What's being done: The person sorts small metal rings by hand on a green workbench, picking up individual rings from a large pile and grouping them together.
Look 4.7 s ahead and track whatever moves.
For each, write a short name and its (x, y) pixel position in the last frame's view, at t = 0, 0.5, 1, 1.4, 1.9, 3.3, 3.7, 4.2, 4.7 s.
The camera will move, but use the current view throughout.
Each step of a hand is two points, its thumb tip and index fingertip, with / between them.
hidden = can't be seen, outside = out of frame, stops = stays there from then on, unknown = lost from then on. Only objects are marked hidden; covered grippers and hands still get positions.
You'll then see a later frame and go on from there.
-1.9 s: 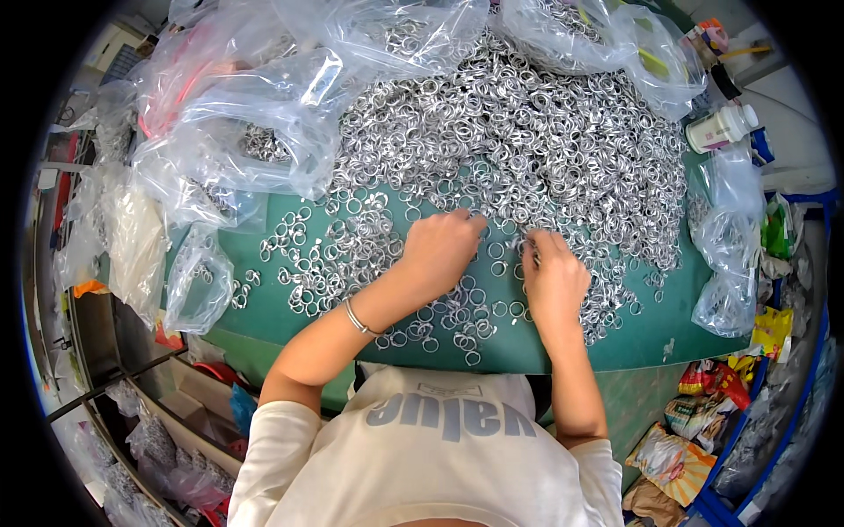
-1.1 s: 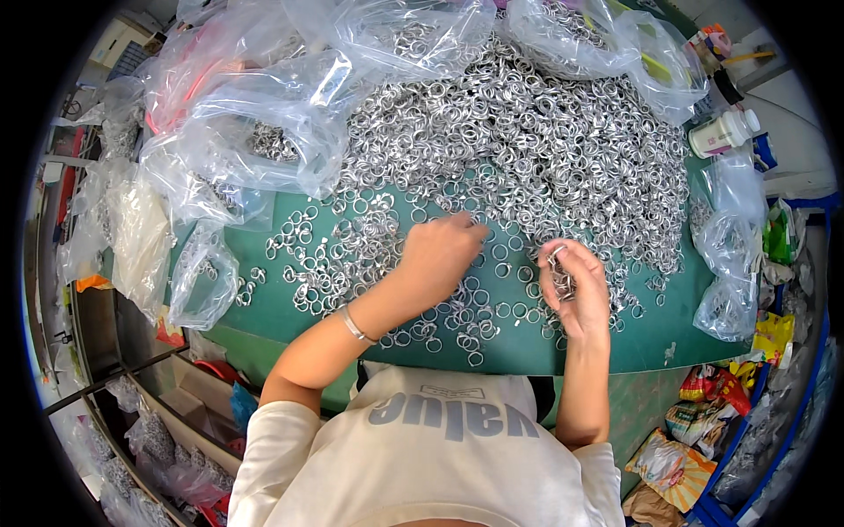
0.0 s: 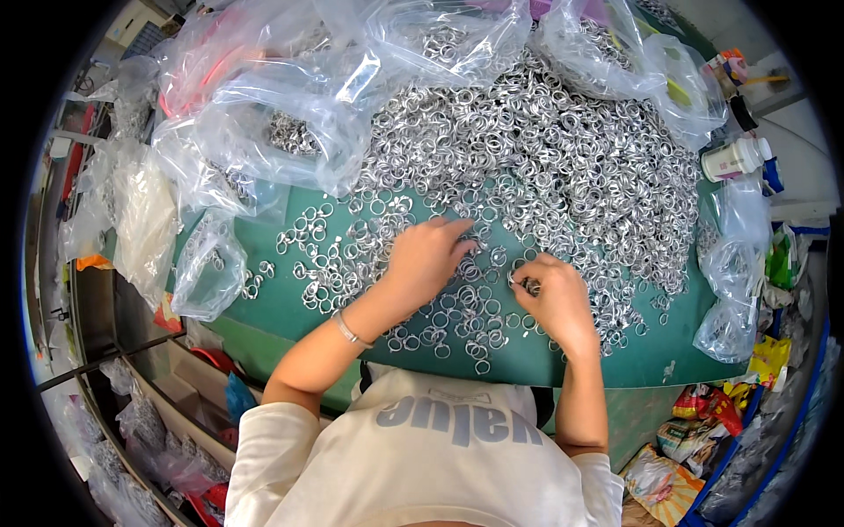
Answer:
handful of silver rings: (531, 285) (532, 261) (541, 268) (549, 275) (549, 284) (493, 243) (506, 254) (507, 283) (501, 290)
small bunch of silver rings: hidden hidden hidden (427, 277) hidden hidden hidden (418, 297) (420, 298)
left hand: (469, 246)/(468, 232) (459, 278)/(460, 269) (473, 277)/(476, 271) (441, 277)/(442, 268) (477, 276)/(481, 263) (437, 250)/(435, 244) (436, 248)/(434, 244) (420, 277)/(444, 280) (421, 265)/(453, 269)
right hand: (518, 285)/(521, 281) (517, 257)/(519, 245) (509, 256)/(512, 243) (562, 262)/(544, 242) (540, 260)/(529, 257) (472, 243)/(471, 228) (487, 253)/(485, 238) (494, 251)/(482, 246) (482, 267)/(474, 260)

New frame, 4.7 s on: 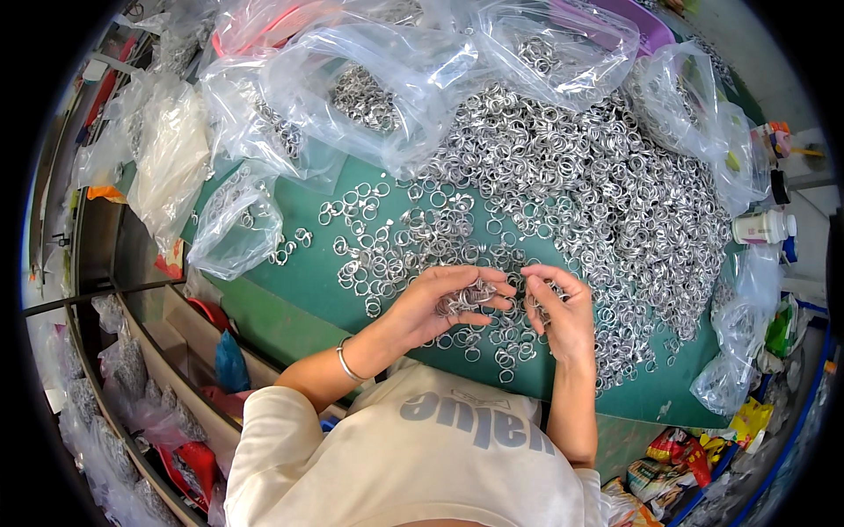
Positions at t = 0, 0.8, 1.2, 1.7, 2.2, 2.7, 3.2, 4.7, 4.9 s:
handful of silver rings: (542, 306) (542, 320) (542, 332) (539, 340) (529, 275) (529, 270) (536, 343) (616, 330) (612, 330)
small bunch of silver rings: (464, 299) (480, 310) (474, 310) (466, 311) (437, 313) (443, 319) (483, 319) (557, 297) (581, 209)
left hand: (473, 267)/(501, 276) (479, 296)/(503, 286) (480, 303)/(503, 287) (488, 307)/(512, 290) (446, 288)/(464, 288) (455, 294)/(473, 295) (512, 327)/(524, 306) (583, 315)/(597, 296) (619, 226)/(624, 207)
right hand: (528, 281)/(521, 272) (508, 310)/(508, 294) (509, 315)/(509, 295) (509, 314)/(512, 302) (508, 268)/(509, 254) (498, 264)/(494, 257) (525, 318)/(512, 318) (592, 317)/(594, 304) (588, 311)/(588, 300)

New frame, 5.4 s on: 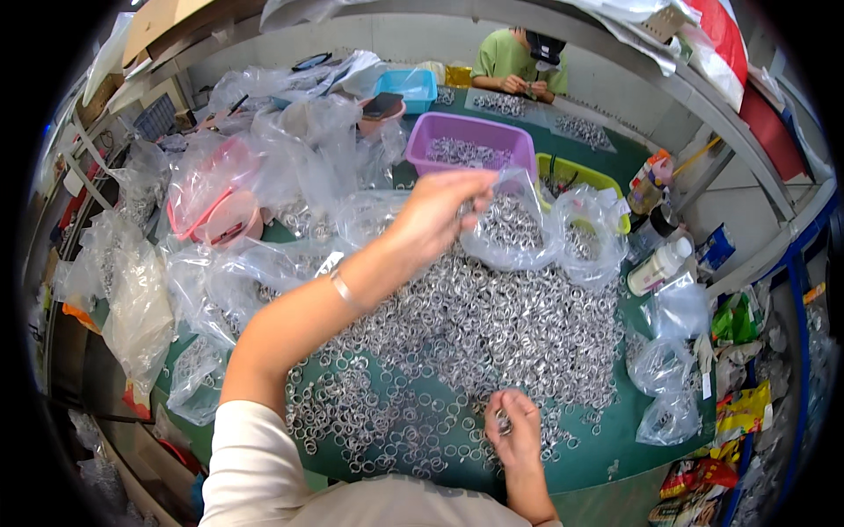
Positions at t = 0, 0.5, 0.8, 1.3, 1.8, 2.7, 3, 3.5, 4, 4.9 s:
handful of silver rings: (504, 422) (462, 414) (467, 349) (472, 224) hidden hidden hidden hidden hidden hidden
left hand: (489, 182)/(498, 183) (446, 384)/(467, 381) (433, 397)/(460, 378) (465, 193)/(479, 198) (510, 206)/(519, 192) (432, 401)/(461, 382) (390, 420)/(412, 404) (393, 418)/(405, 401) (402, 440)/(421, 427) (440, 409)/(445, 403)
right hand: (508, 392)/(495, 398) (488, 405)/(474, 387) (415, 413)/(428, 383) (472, 425)/(483, 408) (463, 435)/(495, 403) (440, 425)/(453, 395) (433, 455)/(435, 431) (430, 457)/(430, 434) (483, 399)/(485, 393) (496, 424)/(488, 408)

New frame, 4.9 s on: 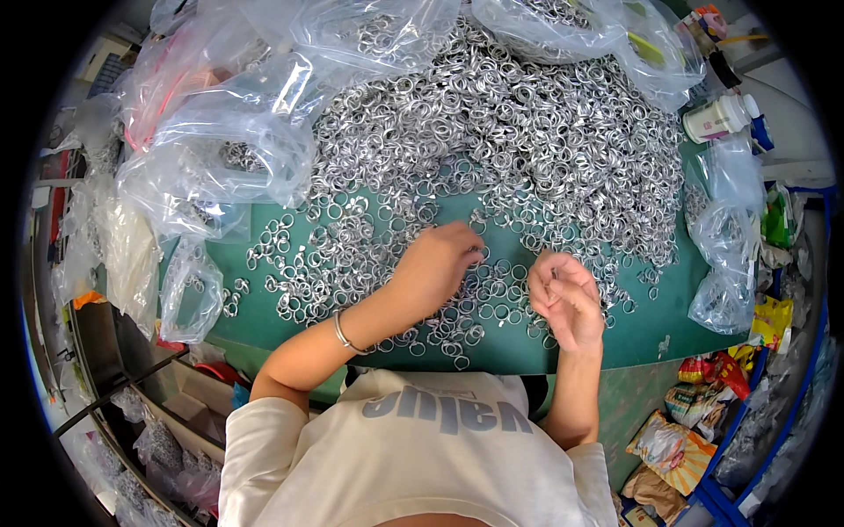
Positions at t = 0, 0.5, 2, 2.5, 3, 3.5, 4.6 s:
handful of silver rings: hidden hidden (507, 268) (495, 267) (490, 253) (484, 231) hidden
left hand: (473, 256)/(479, 247) (458, 250)/(475, 245) (415, 244)/(419, 233) (368, 244)/(377, 237) (364, 235)/(372, 218) (400, 220)/(397, 203) (401, 216)/(392, 207)
right hand: (548, 278)/(537, 255) (518, 266)/(527, 265) (467, 263)/(468, 250) (464, 255)/(469, 250) (466, 246)/(470, 245) (455, 221)/(451, 224) (425, 203)/(429, 191)

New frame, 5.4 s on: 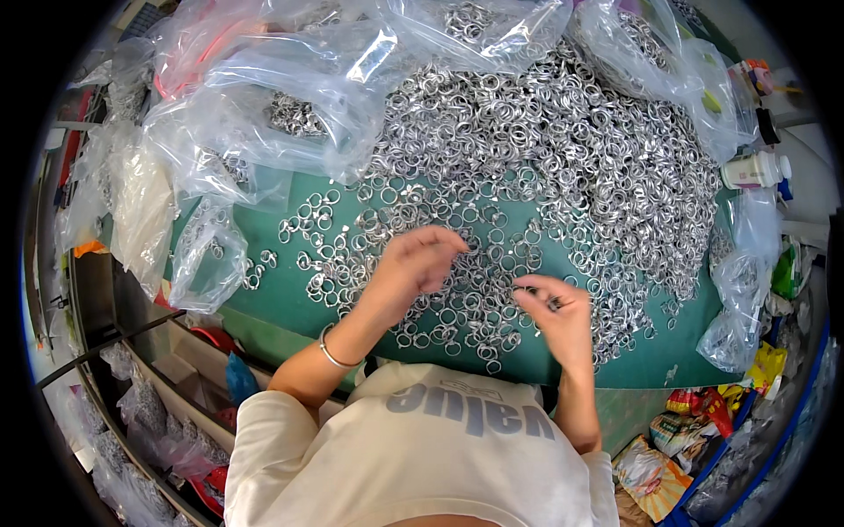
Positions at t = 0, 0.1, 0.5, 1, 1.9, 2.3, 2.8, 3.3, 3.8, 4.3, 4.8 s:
handful of silver rings: (551, 303) (518, 300) (582, 301) hidden hidden (577, 300) (576, 301) (573, 300) (553, 294) (576, 305) (597, 316)
silver ring: hidden hidden hidden hidden hidden (544, 288) (551, 290) (548, 288) outside hidden hidden
left hand: (449, 258)/(459, 246) (477, 281)/(480, 270) (460, 284)/(472, 273) (474, 299)/(476, 279) (510, 291)/(510, 275) (527, 296)/(528, 274) (536, 305)/(538, 294) (531, 290)/(539, 280) outside (555, 215)/(571, 212) (534, 281)/(545, 256)
right hand: (521, 289)/(521, 281) (505, 297)/(511, 288) (564, 297)/(573, 287) (542, 310)/(545, 300) (536, 290)/(541, 279) (555, 291)/(554, 287) (556, 293)/(554, 289) (555, 288)/(552, 285) (532, 288)/(532, 286) (521, 310)/(519, 296) (581, 303)/(589, 294)

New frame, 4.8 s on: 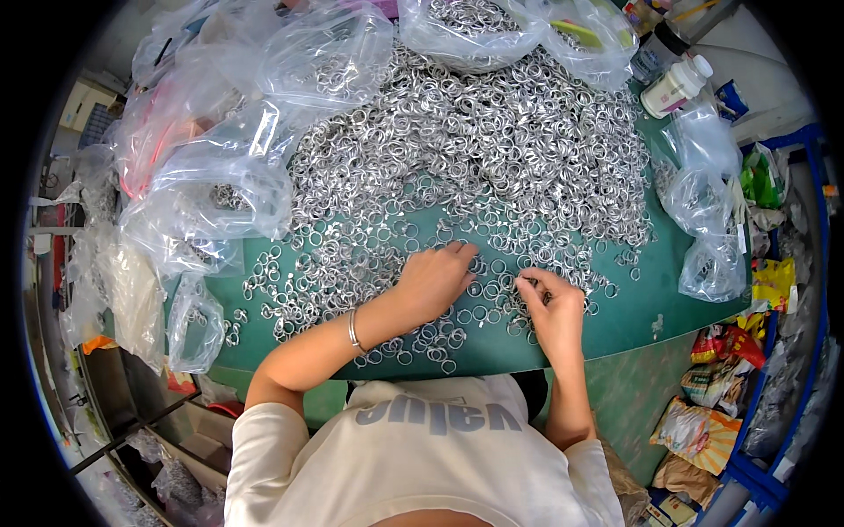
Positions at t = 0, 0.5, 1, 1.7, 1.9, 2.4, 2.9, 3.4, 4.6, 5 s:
handful of silver rings: (542, 291) (538, 288) (534, 284) (497, 275) (538, 284) (564, 336) (582, 292) (559, 346) hidden hidden
silver ring: hidden hidden hidden hidden hidden hidden hidden hidden (558, 319) (597, 327)
left hand: (470, 277)/(473, 251) (429, 270)/(443, 254) (444, 256)/(442, 252) (419, 256)/(417, 244) (430, 245)/(430, 236) (419, 260)/(431, 269) (485, 312)/(500, 288) (446, 280)/(450, 271) (540, 309)/(550, 299) (551, 321)/(554, 308)
right hand: (520, 284)/(528, 273) (482, 279)/(492, 265) (536, 260)/(521, 258) (476, 269)/(483, 265) (510, 269)/(513, 263) (542, 317)/(562, 304) (556, 275)/(569, 266) (541, 333)/(551, 330) (561, 328)/(567, 326) (606, 329)/(597, 327)

